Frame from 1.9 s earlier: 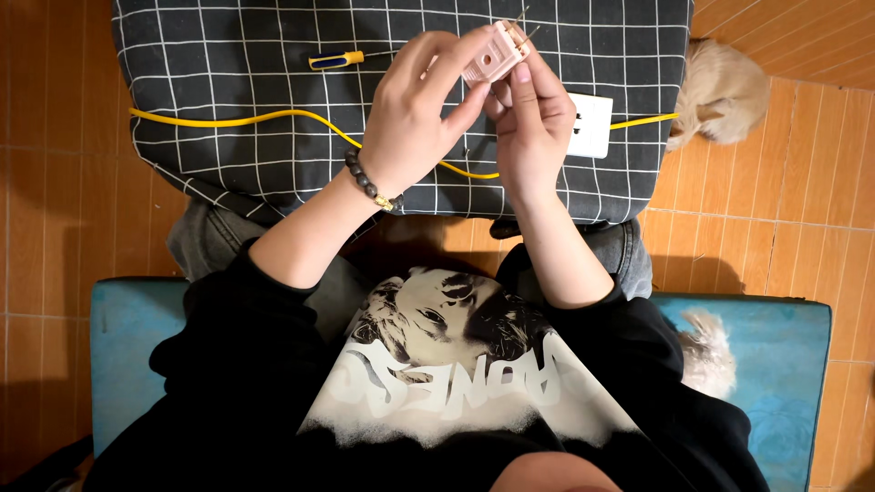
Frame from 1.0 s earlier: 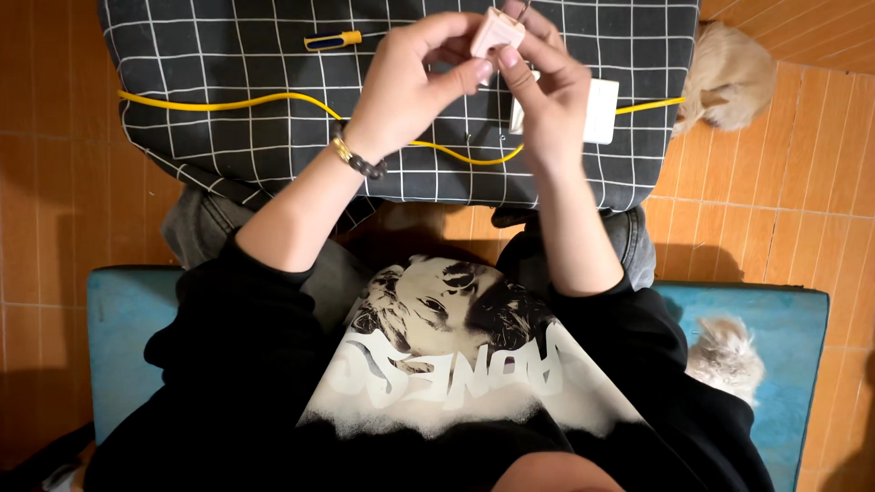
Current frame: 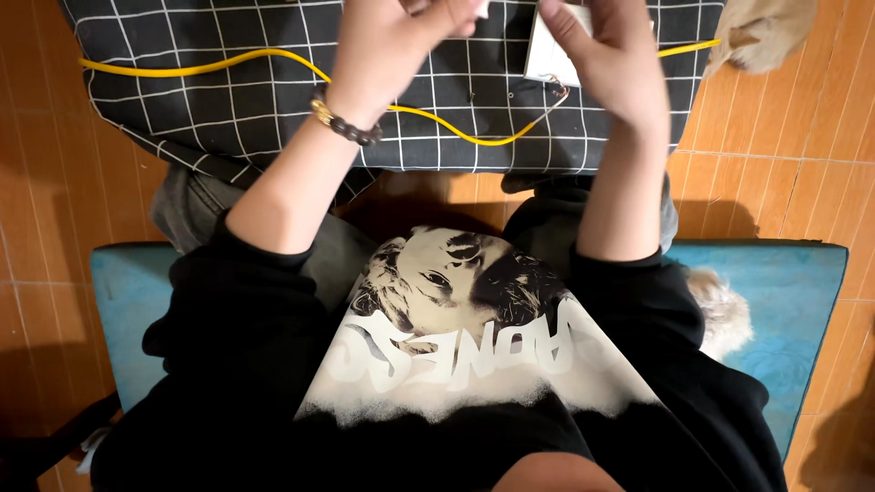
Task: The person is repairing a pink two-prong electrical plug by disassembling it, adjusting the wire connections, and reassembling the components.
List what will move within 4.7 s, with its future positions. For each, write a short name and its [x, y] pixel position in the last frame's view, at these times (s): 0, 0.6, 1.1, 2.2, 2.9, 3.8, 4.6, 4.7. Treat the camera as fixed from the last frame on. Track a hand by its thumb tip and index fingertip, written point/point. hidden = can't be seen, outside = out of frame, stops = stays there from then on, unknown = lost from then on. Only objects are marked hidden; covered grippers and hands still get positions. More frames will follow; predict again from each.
pink two-prong plug: [481, 8] outside outside outside outside outside outside outside
white power socket: [603, 54] [592, 23] stops
small metal nut: [472, 96] hidden hidden hidden outside hidden hidden hidden
left hand: outside [464, 93]/[467, 88] [475, 113]/[474, 122] [469, 57]/[469, 62] outside outside [504, 101]/[511, 104] [504, 105]/[507, 111]

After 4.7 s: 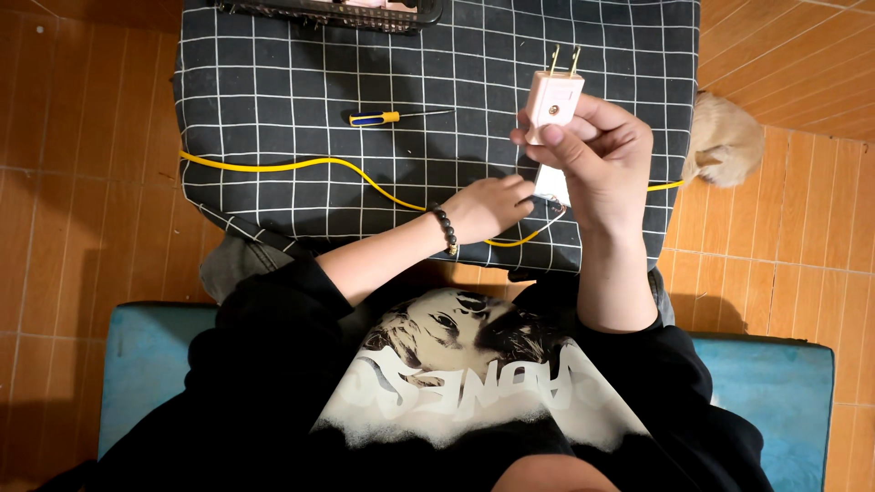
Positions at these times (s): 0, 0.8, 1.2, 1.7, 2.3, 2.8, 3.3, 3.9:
pink two-prong plug: [554, 107] [534, 117] [526, 114] [534, 103] [535, 103] [525, 122] [527, 106] [552, 97]
left hand: [517, 204]/[520, 209] [529, 138]/[532, 143] [508, 102]/[523, 102] [516, 124]/[530, 99] [516, 117]/[524, 109] [510, 116]/[518, 116] [515, 120]/[518, 110] [378, 117]/[376, 103]
right hand: [540, 124]/[544, 97] [530, 129]/[529, 106] [525, 132]/[530, 98] [523, 125]/[536, 90] [523, 128]/[525, 97] [526, 139]/[516, 100] [519, 129]/[519, 104] [547, 114]/[542, 103]

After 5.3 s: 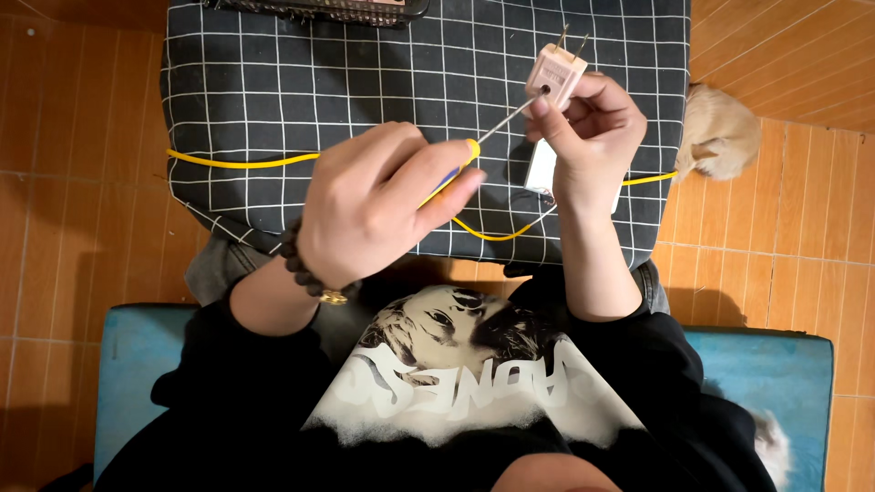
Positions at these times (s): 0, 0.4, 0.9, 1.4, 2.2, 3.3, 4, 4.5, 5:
pink two-prong plug: [554, 79] [541, 83] [547, 78] [544, 76] [544, 80] [535, 96] [535, 91] [537, 87] [532, 92]
yellow and blue screwdriver: [462, 157] [446, 145] [454, 153] [452, 141] [440, 140] [453, 171] [468, 148] [448, 142] [450, 150]
left hand: [473, 165]/[459, 152] [449, 140]/[445, 137] [455, 151]/[488, 123] [469, 158]/[457, 87] [442, 129]/[464, 92] [479, 172]/[456, 156] [457, 151]/[466, 133] [467, 155]/[452, 87] [428, 148]/[511, 133]
right hand: [535, 99]/[553, 93] [522, 102]/[544, 95] [527, 97]/[549, 94] [527, 96]/[546, 92] [527, 98]/[548, 94] [518, 111]/[530, 111] [514, 105]/[535, 110] [514, 102]/[536, 105] [510, 107]/[536, 114]

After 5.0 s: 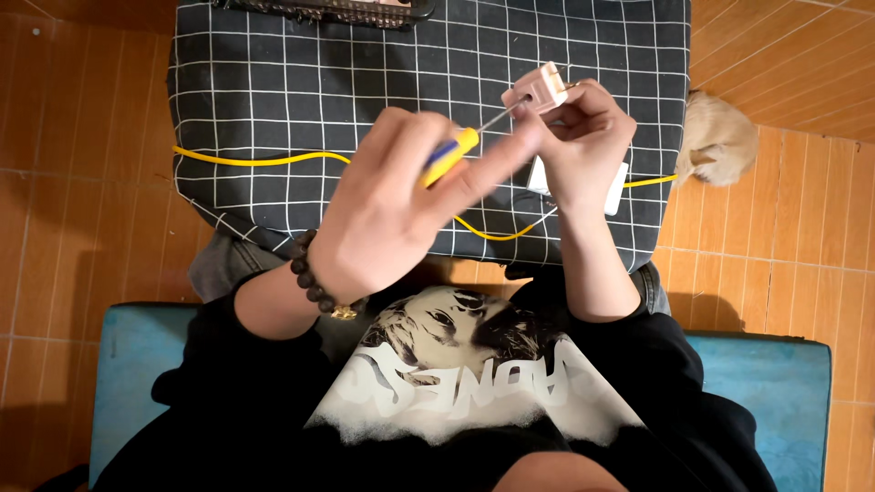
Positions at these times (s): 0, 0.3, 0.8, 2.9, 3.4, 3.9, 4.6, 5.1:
yellow and blue screwdriver: [459, 145] [434, 150] [475, 159] [370, 171] [561, 222] [531, 327] hidden hidden
left hand: [435, 145]/[518, 128] [438, 144]/[490, 103] [456, 161]/[541, 185] [389, 168]/[383, 156] [585, 252]/[593, 211] [536, 351]/[526, 325] [493, 317]/[492, 303] [479, 324]/[479, 314]
right hand: [515, 107]/[540, 115] [522, 105]/[546, 110] [522, 111]/[546, 124] [713, 2]/outside unknown

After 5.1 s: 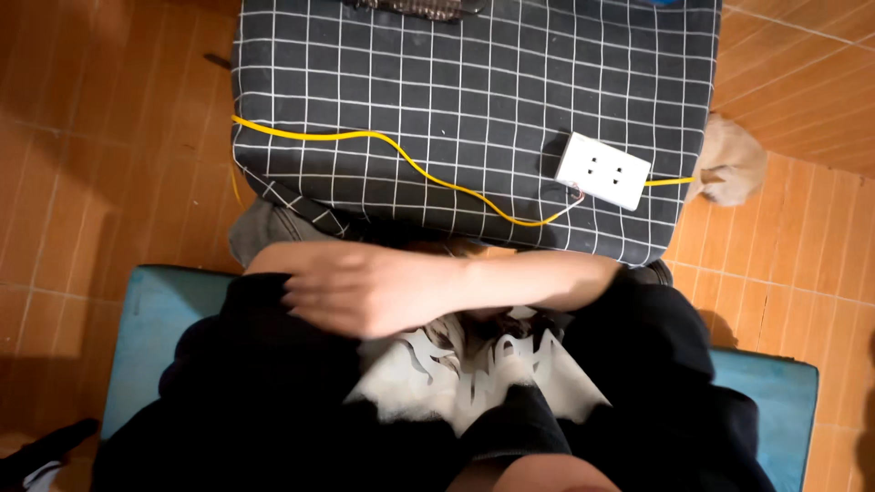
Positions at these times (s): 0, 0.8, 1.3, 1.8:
yellow and blue screwdriver: hidden [492, 278] [497, 260] [501, 240]
left hand: [498, 327]/[498, 317] [486, 285]/[486, 282] [482, 276]/[465, 274] [510, 256]/[501, 242]

